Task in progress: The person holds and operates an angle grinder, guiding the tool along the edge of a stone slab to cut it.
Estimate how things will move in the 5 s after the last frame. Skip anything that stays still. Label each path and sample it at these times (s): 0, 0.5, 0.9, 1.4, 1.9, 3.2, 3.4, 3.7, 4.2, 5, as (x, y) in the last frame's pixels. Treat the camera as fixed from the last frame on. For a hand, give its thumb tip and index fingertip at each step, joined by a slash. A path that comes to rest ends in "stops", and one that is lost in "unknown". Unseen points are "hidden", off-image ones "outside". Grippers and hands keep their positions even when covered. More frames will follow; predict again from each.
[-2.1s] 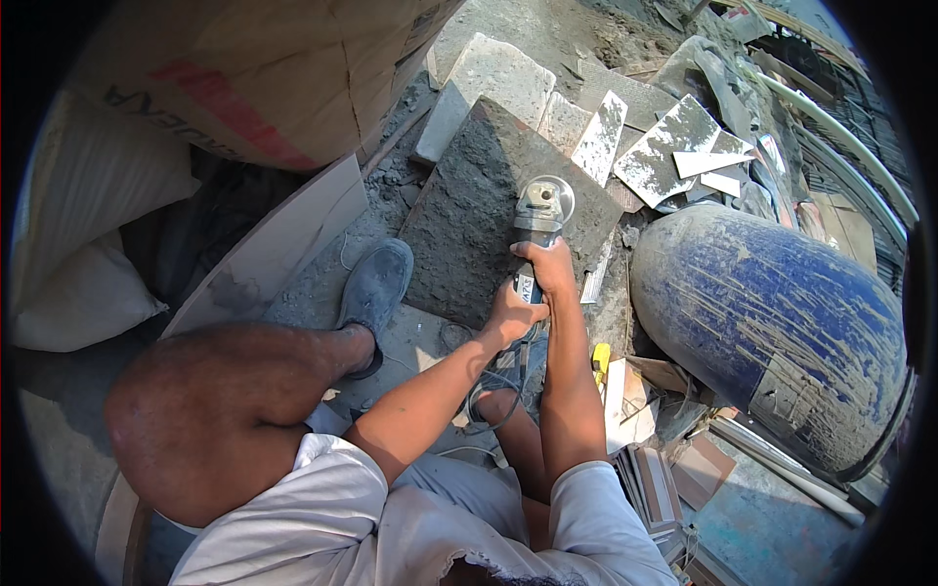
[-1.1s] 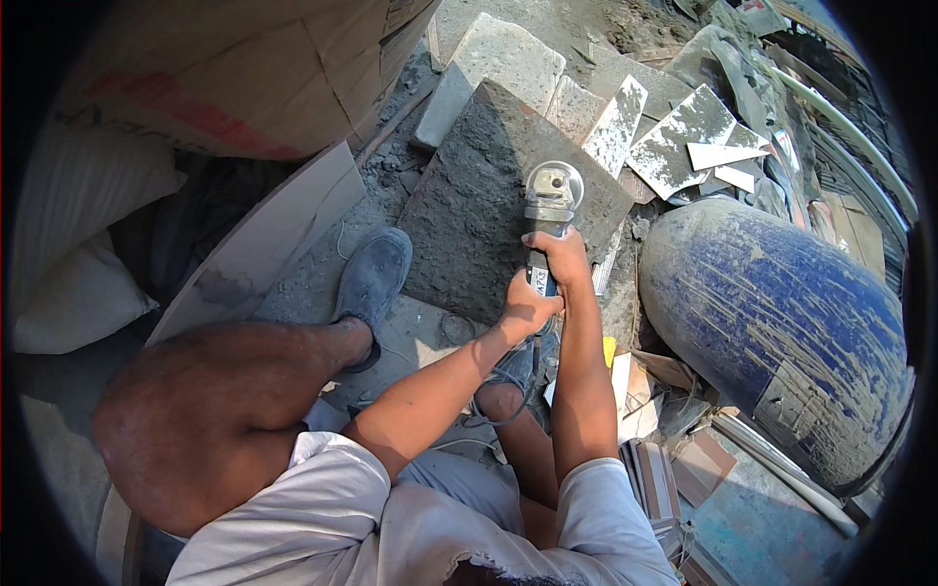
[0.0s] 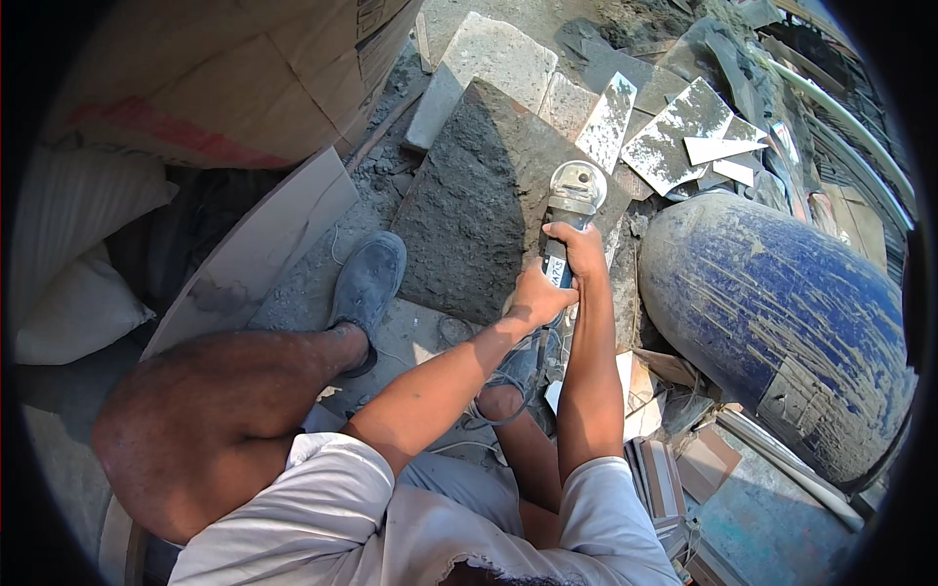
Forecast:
blue and silver angle grinder: (566, 226) (566, 224) (557, 209) (563, 219) (581, 242) (593, 241) (588, 233) (597, 244) (580, 261) (573, 277)
left hand: (573, 295)/(553, 276) (578, 288)/(559, 270) (573, 275)/(552, 258) (576, 285)/(556, 269) (584, 303)/(565, 285) (591, 300)/(572, 283) (590, 295)/(571, 278) (597, 304)/(578, 287) (584, 319)/(564, 303) (570, 333)/(553, 317)
right hand: (548, 229)/(552, 221) (550, 226)/(553, 217) (539, 214)/(543, 204) (548, 225)/(552, 214) (561, 243)/(565, 233) (576, 242)/(577, 236) (575, 236)/(577, 231) (581, 245)/(582, 240) (565, 265)/(567, 253) (557, 280)/(562, 269)

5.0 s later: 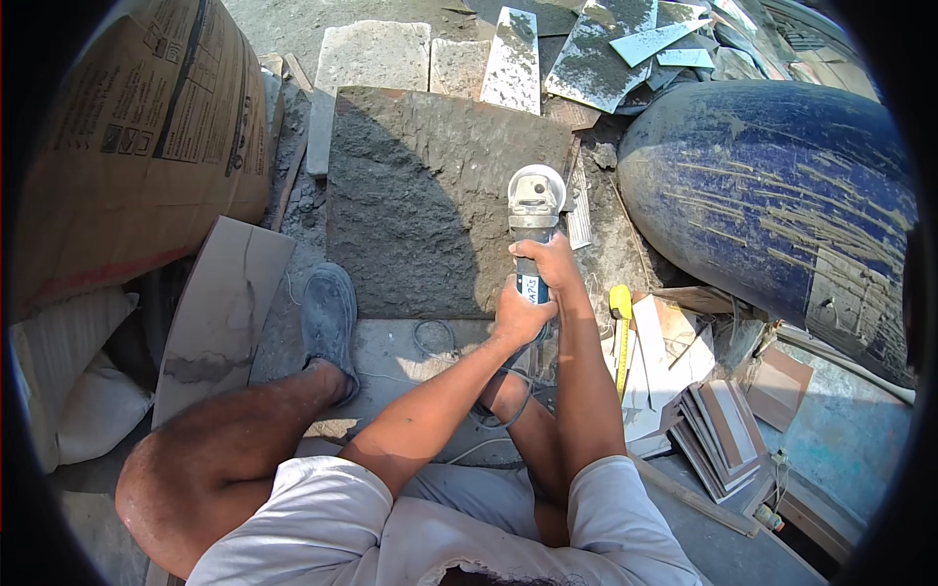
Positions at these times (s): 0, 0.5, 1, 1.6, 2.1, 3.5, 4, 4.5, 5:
blue and silver angle grinder: (533, 237) (538, 235) (539, 233) (513, 242) (518, 245) (621, 344) (665, 387) (652, 419) (658, 462)
left hand: (552, 298)/(531, 287) (553, 298)/(533, 285) (558, 299)/(535, 285) (541, 305)/(519, 294) (542, 307)/(519, 296) (509, 462)/(568, 348) outside (376, 580)/(411, 523) (554, 538)/(556, 445)
right hand: (512, 247)/(517, 233) (515, 246)/(522, 234) (517, 244)/(522, 231) (496, 258)/(504, 242) (499, 257)/(509, 242) (660, 330)/(638, 294) (708, 384)/(693, 346) (707, 419)/(695, 365) (691, 485)/(704, 401)

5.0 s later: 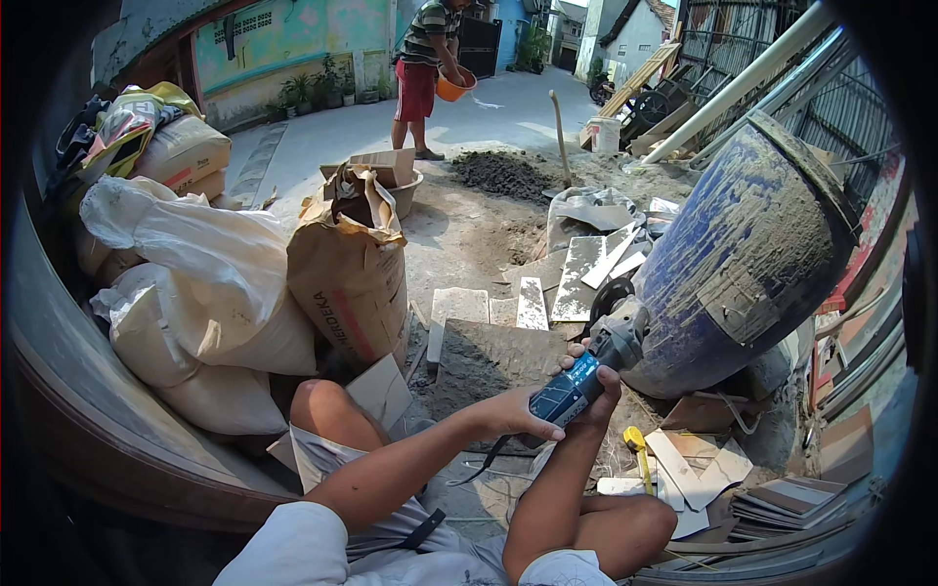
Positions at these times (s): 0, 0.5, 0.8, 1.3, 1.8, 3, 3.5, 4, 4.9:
blue and silver angle grinder: (586, 372) (571, 355) (556, 353) (561, 358) (568, 349) (606, 368) (603, 375) (601, 383) (553, 384)
left hand: (558, 437)/(554, 411) (554, 426)/(548, 394) (544, 418)/(525, 391) (547, 418)/(526, 390) (554, 412)/(538, 377) (584, 416)/(566, 384) (582, 419)/(564, 393) (580, 428)/(562, 400) (549, 437)/(541, 417)
right hand: (604, 369)/(588, 341) (579, 355)/(566, 337) (552, 344)/(587, 330) (560, 347)/(590, 334) (569, 341)/(599, 331) (621, 361)/(631, 359) (618, 366)/(625, 371) (630, 368)/(624, 381) (542, 379)/(540, 383)

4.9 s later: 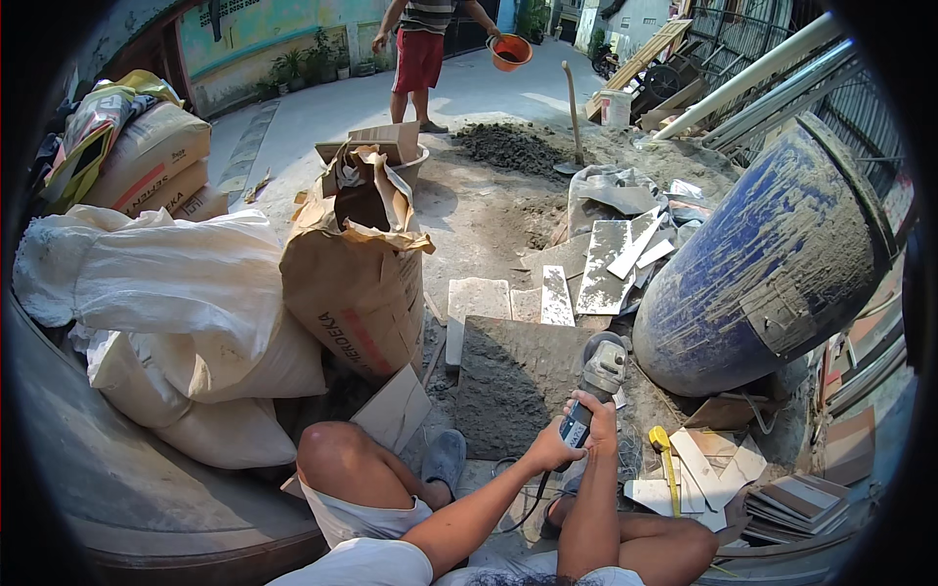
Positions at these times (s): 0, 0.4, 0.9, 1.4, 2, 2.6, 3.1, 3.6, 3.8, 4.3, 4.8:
blue and silver angle grinder: (591, 396) (592, 393) (600, 377) (597, 335) (548, 379) (522, 402) (533, 400) stops
left hand: (585, 453)/(575, 429) (583, 456)/(575, 423) (576, 447)/(574, 397) (576, 414)/(574, 379) (545, 444)/(545, 424) (536, 450)/(530, 434) (546, 448)/(540, 434) (543, 434)/(538, 425) stops
right hand: (581, 393)/(576, 395) (585, 395)/(575, 392) (598, 387)/(581, 370) (589, 335)/(579, 327) (537, 379)/(537, 374) (512, 406)/(511, 398) (521, 401)/(521, 397) stops

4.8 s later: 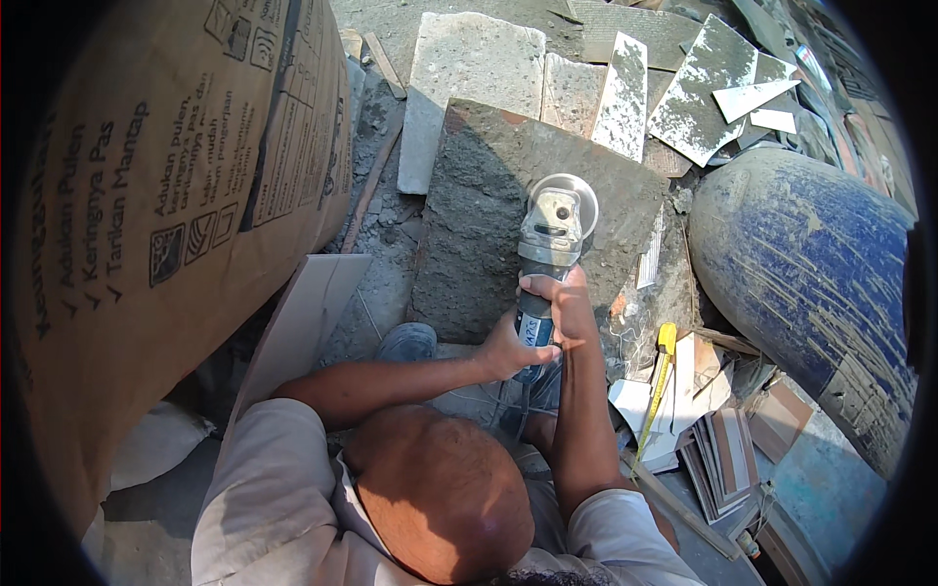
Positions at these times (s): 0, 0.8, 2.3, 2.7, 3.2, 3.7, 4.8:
blue and silver angle grinder: (545, 270) (554, 266) (545, 239) (549, 228) (555, 223) (574, 223) (549, 212)
left hand: (554, 349)/(552, 323) (564, 346)/(561, 321) (568, 323)/(566, 293) (571, 315)/(568, 285) (576, 310)/(573, 284) (588, 304)/(586, 278) (580, 299)/(574, 274)
right hand: (526, 278)/(532, 259) (533, 276)/(537, 253) (522, 251)/(528, 231) (526, 238)/(531, 219) (535, 229)/(540, 209) (553, 219)/(554, 207) (530, 220)/(532, 201)

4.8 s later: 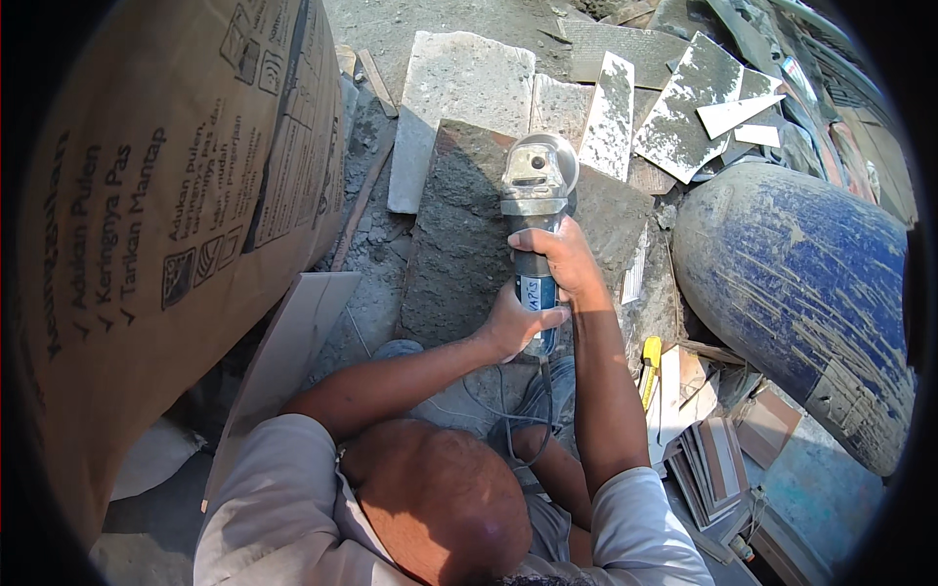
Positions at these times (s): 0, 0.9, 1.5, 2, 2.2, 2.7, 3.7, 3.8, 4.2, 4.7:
blue and silver angle grinder: (535, 231) (541, 229) (568, 258) (563, 252) (551, 256) (543, 269) (550, 266) (535, 253) (579, 259) (545, 249)
left hand: (565, 316)/(559, 292) (567, 309)/(563, 284) (576, 339)/(576, 317) (578, 331)/(576, 307) (572, 337)/(568, 311) (564, 346)/(563, 323) (567, 344)/(565, 318) (557, 333)/(558, 310) (587, 336)/(584, 309) (564, 324)/(564, 300)
right hand: (516, 240)/(518, 221) (524, 230)/(526, 211) (547, 260)/(547, 247) (544, 253)/(549, 235) (533, 263)/(537, 241) (526, 278)/(531, 258) (529, 275)/(532, 250) (516, 263)/(522, 239) (562, 262)/(562, 255) (527, 253)/(529, 229)

